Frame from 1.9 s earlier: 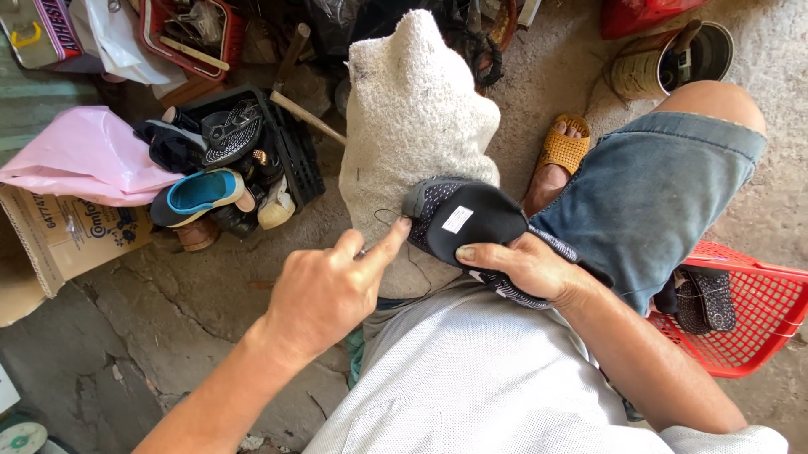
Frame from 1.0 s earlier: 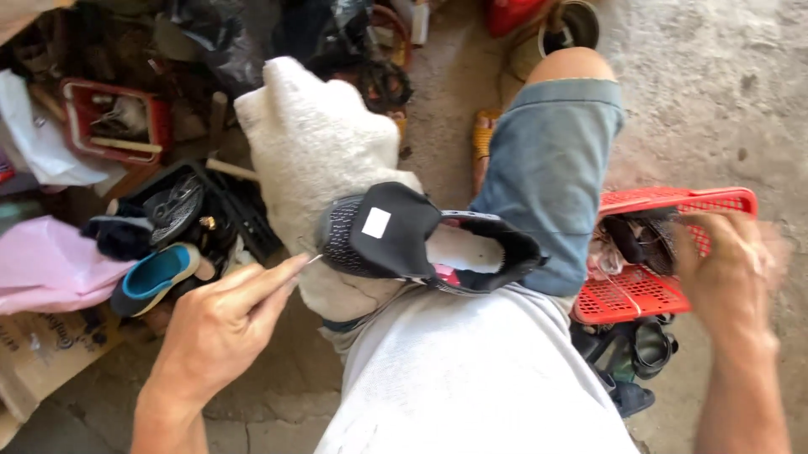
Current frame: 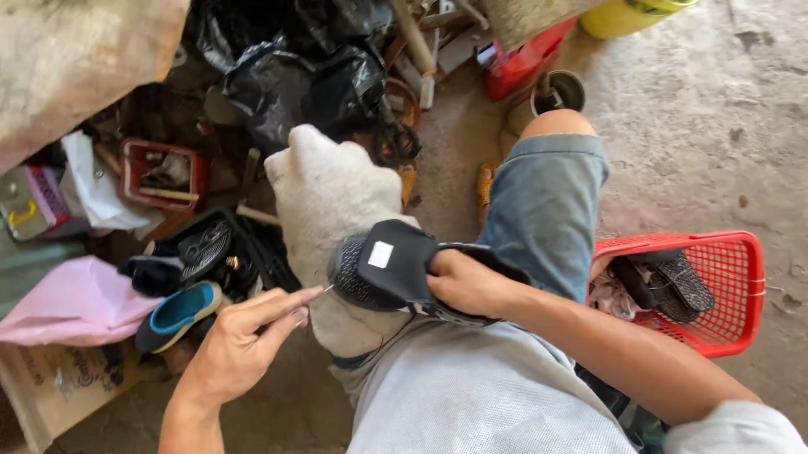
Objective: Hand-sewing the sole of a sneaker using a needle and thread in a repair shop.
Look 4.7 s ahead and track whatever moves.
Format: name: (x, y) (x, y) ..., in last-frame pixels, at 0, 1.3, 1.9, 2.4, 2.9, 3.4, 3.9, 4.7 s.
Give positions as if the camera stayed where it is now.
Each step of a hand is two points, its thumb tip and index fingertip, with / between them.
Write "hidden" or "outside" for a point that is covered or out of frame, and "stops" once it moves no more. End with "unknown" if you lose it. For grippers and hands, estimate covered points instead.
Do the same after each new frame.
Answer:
black speckled sneaker with white tongue label: (423, 274) (406, 255) (420, 250) (411, 245) (417, 250) (408, 254) (412, 251) (423, 254)
sewing awl with metal needle: (313, 296) (324, 282) (326, 274) (242, 297) (300, 274) (293, 305) (256, 361) (252, 383)
black sewing thread: (372, 328) (356, 309) (358, 306) (346, 284) (334, 273) (337, 293) (321, 290) (339, 285)
left hand: (302, 316)/(320, 287) (321, 287)/(336, 293) (331, 273)/(335, 275) (295, 294)/(235, 266) (350, 284)/(324, 220) (326, 289)/(315, 265) (293, 317)/(285, 356) (284, 355)/(299, 354)
right hand: (420, 274)/(415, 288) (403, 276)/(416, 292) (440, 268)/(431, 273) (428, 272)/(422, 279) (595, 225)/(584, 209) (338, 292)/(317, 247) (344, 283)/(319, 253) (485, 273)/(500, 267)

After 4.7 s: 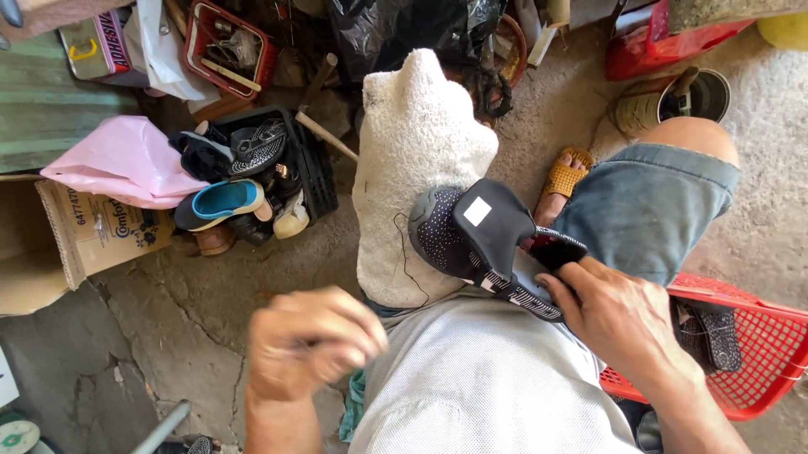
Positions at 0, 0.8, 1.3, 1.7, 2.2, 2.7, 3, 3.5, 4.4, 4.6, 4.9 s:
sewing awl with metal needle: (309, 343) (361, 252) (348, 240) (160, 279) (356, 259) (322, 272) (366, 264) (375, 274) (406, 269) (403, 266) (404, 253)
black sewing thread: (404, 252) (411, 250) (405, 233) (385, 233) (404, 226) (398, 234) (409, 233) (410, 237) (444, 273) (445, 273) (435, 251)
left hand: (348, 326)/(359, 325) (408, 249)/(367, 170) (384, 239)/(380, 179) (191, 246)/(174, 227) (393, 246)/(395, 218) (357, 261)/(358, 286) (411, 245)/(401, 227) (418, 244)/(409, 233) (424, 240)/(421, 210) (427, 239)/(420, 209) (431, 226)/(433, 200)
right hand: (550, 283)/(566, 281) (621, 311)/(656, 339) (629, 307)/(652, 337) (662, 314)/(677, 329) (551, 277)/(535, 239) (540, 269)/(561, 287) (582, 286)/(602, 301) (534, 268)/(518, 254) (536, 288)/(505, 285) (535, 300)/(503, 286) (525, 257)/(493, 253)

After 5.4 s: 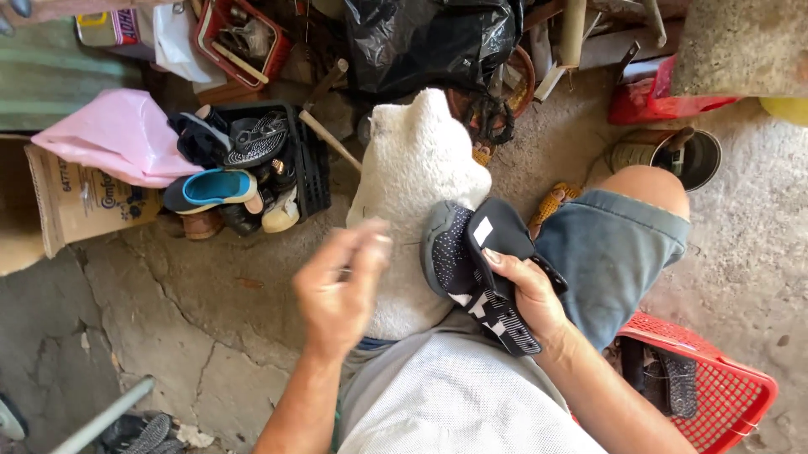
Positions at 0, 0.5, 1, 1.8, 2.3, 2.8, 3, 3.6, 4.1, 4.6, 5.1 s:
black speckled sneaker with white tongue label: (492, 269) (474, 289) (484, 297) (476, 264) (477, 270) (475, 274) (475, 269) (457, 287) (455, 306) (435, 310) (440, 289)
sewing awl with metal needle: (345, 271) (325, 287) (312, 261) (371, 252) (369, 255) (373, 255) (376, 249) (367, 268) (351, 276) (341, 281) (338, 271)
black sewing thread: (407, 243) (377, 235) (377, 235) (377, 235) (377, 235) (377, 235) (377, 235) (377, 235) (354, 224) (346, 253) (343, 230)
left hand: (393, 245)/(393, 227) (334, 285)/(327, 250) (320, 292)/(320, 264) (353, 267)/(380, 247) (349, 272)/(380, 245) (357, 268)/(402, 244) (363, 260)/(402, 242) (357, 276)/(378, 259) (344, 284)/(365, 271) (336, 291)/(353, 273) (333, 287)/(350, 267)
right hand: (480, 253)/(469, 261) (451, 281)/(451, 272) (471, 275)/(468, 265) (466, 242)/(457, 231) (470, 258)/(464, 249) (440, 289)/(449, 305) (442, 285)/(452, 303) (463, 311)/(451, 286) (667, 387)/(680, 379) (500, 382)/(497, 369) (437, 297)/(439, 315)

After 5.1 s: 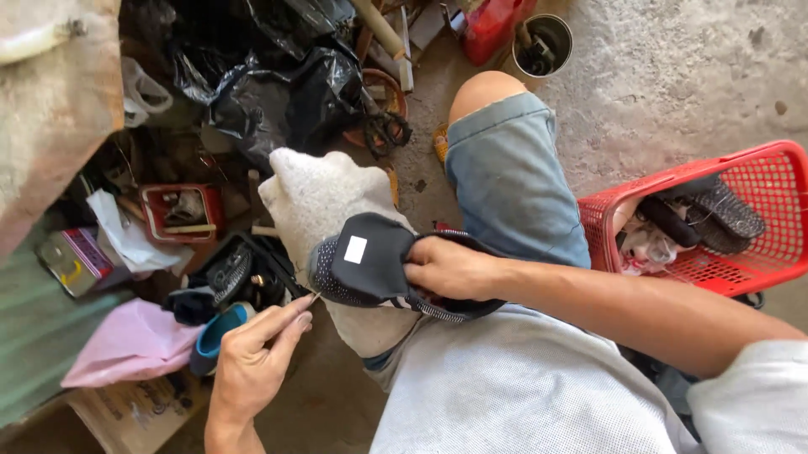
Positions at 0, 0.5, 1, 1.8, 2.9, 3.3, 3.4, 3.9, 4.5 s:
black speckled sneaker with white tongue label: (398, 267) (392, 272) (396, 267) (383, 234) (320, 237) (356, 236) (357, 236) (371, 238) (373, 240)
sewing awl with metal needle: (300, 306) (300, 302) (304, 297) (263, 283) (273, 286) (274, 295) (274, 294) (281, 298) (286, 291)
black sewing thread: (297, 277) (297, 278) (301, 271) (313, 259) (296, 243) (292, 242) (289, 242) (301, 242) (307, 239)
left hand: (305, 321)/(309, 298) (296, 316)/(309, 295) (311, 305)/(317, 293) (297, 281)/(268, 299) (299, 268)/(299, 257) (293, 279)/(299, 284) (293, 278)/(304, 286) (309, 269)/(314, 268) (319, 268)/(300, 266)
right hand: (403, 276)/(414, 289) (390, 289)/(383, 295) (408, 291)/(416, 284) (435, 250)/(423, 249) (335, 264)/(313, 212) (346, 256)/(310, 198) (347, 256)/(310, 197) (350, 258)/(312, 199) (352, 259)/(316, 206)

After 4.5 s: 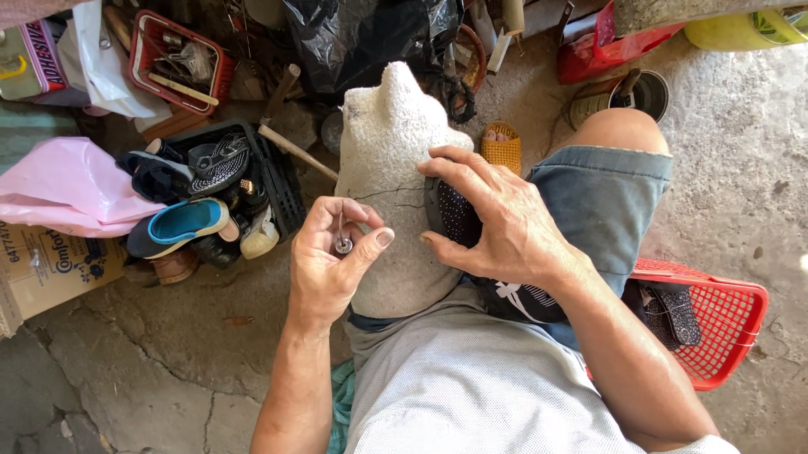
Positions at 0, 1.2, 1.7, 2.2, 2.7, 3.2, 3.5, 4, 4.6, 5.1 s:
black speckled sneaker with white tongue label: (497, 246) (490, 247) (473, 237) (497, 227) (494, 232) (485, 234) (486, 237) (489, 237) (493, 239) (485, 239)
sewing awl with metal needle: (342, 240) (323, 305) (286, 264) (382, 236) (358, 230) (359, 264) (332, 229) (375, 250) (253, 313) (372, 240)
black sewing thread: (391, 197) (391, 242) (360, 203) (548, 250) (416, 176) (387, 195) (402, 191) (407, 189) (398, 223) (396, 218)
left hand: (388, 233)/(368, 220) (360, 290)/(319, 321) (325, 233)/(329, 240) (425, 222)/(395, 237) (396, 211)/(394, 200) (386, 233)/(375, 235) (380, 202)/(360, 191) (374, 214)/(393, 208) (295, 310)/(296, 314) (427, 242)/(392, 180)
right hand: (427, 239)/(423, 167) (425, 252)/(403, 187) (546, 279)/(540, 259) (560, 287)/(593, 313) (637, 271)/(666, 240) (391, 230)/(389, 167) (406, 231)/(404, 149) (409, 240)/(420, 137) (545, 255)/(551, 220) (526, 268)/(543, 282)

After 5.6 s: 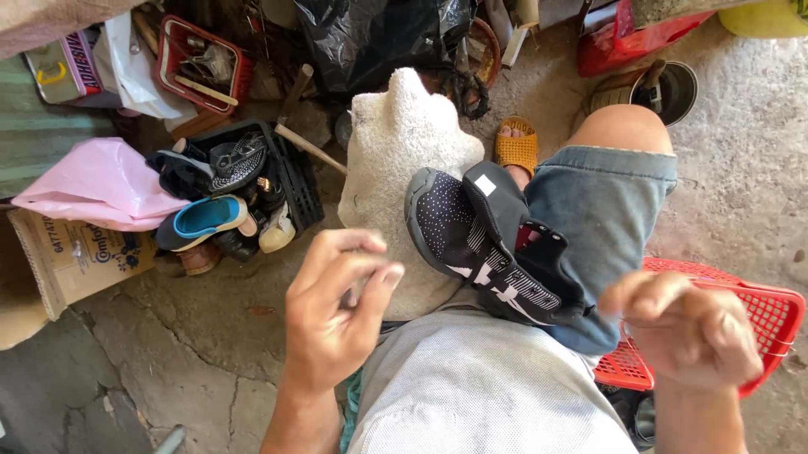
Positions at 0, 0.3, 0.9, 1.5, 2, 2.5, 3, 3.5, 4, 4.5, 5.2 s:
black speckled sneaker with white tongue label: (492, 245) (485, 246) (483, 239) (483, 240) (488, 228) (464, 246) (479, 224) (496, 206) (494, 209) (488, 221) (492, 231)
sewing awl with metal needle: (347, 300) (351, 273) (395, 291) (376, 265) (350, 240) (341, 245) (376, 229) (388, 230) stops
black sewing thread: (398, 227) (379, 216) (411, 233) (399, 223) (379, 207) stops
left hand: (395, 265)/(394, 272) (385, 252)/(378, 247) (415, 234)/(416, 237) (409, 231)/(408, 223) (382, 228)/(372, 203) (363, 241)/(359, 209) (415, 213)/(407, 176) (378, 247)/(398, 218) (374, 255)/(405, 225) (370, 255)/(399, 219) (365, 249)/(414, 219)
right hand: (669, 314)/(654, 347) (543, 265)/(521, 248) (524, 297)/(506, 289) (528, 270)/(492, 266) (468, 231)/(464, 225) (440, 283)/(438, 263) (464, 243)/(462, 221) (484, 223)/(464, 212) (481, 223)/(465, 206) (476, 237)/(469, 217) (465, 253)/(470, 274)

